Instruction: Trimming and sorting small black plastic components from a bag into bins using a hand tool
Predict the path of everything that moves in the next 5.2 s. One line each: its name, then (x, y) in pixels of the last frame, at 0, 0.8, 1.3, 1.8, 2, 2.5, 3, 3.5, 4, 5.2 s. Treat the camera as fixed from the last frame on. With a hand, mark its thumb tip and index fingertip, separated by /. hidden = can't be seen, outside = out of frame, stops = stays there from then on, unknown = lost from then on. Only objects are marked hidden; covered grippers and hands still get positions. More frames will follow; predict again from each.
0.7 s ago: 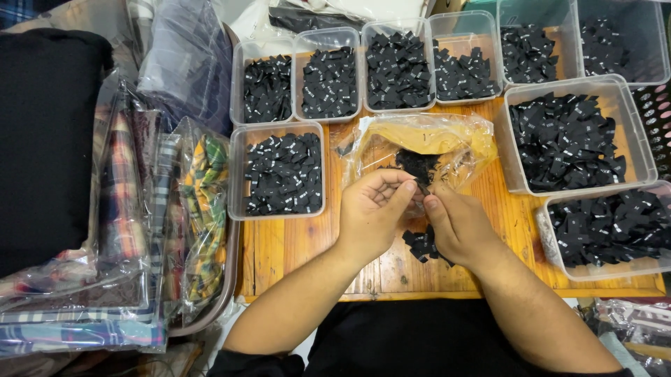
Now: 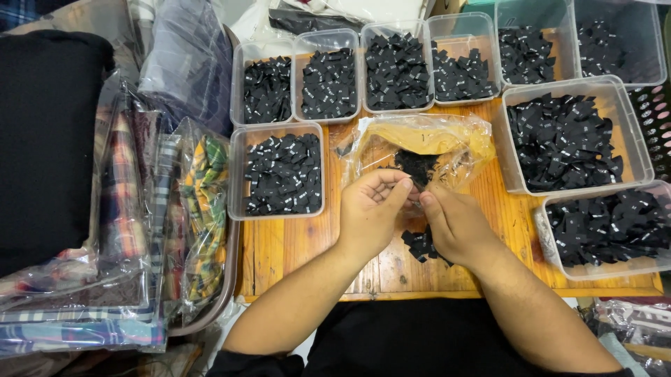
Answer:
small black size tag: (412, 181) (414, 181) (414, 182) (415, 184) (416, 184) (415, 184) (415, 184) (416, 187) (396, 169) (396, 169)
left hand: (409, 181)/(411, 178) (410, 181)/(411, 177) (410, 182)/(412, 178) (414, 185)/(416, 180) (414, 185)/(416, 180) (410, 183)/(413, 178) (414, 185)/(416, 180) (413, 186)/(415, 183) (388, 172)/(389, 165) (390, 176)/(396, 163)
right hand: (428, 193)/(428, 216) (426, 190)/(430, 218) (428, 194)/(431, 218) (427, 193)/(430, 218) (427, 193)/(431, 219) (433, 191)/(435, 220) (427, 192)/(431, 219) (425, 191)/(433, 221) (417, 199)/(428, 181) (414, 203)/(423, 192)

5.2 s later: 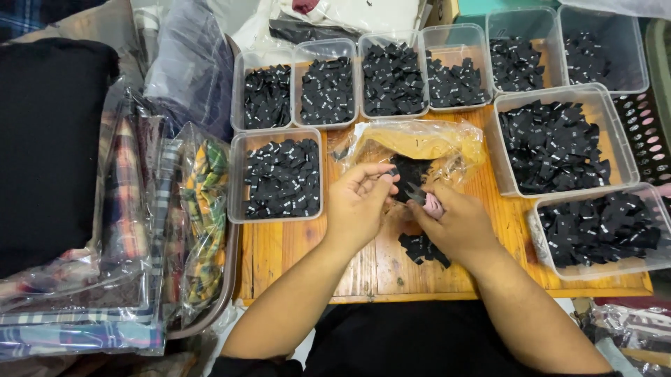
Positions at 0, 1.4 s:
pink-handled thread snips: (428, 202) (619, 208)
left hand: (387, 179)/(393, 166) (376, 106)/(390, 101)
right hand: (411, 206)/(420, 195) (595, 182)/(591, 187)

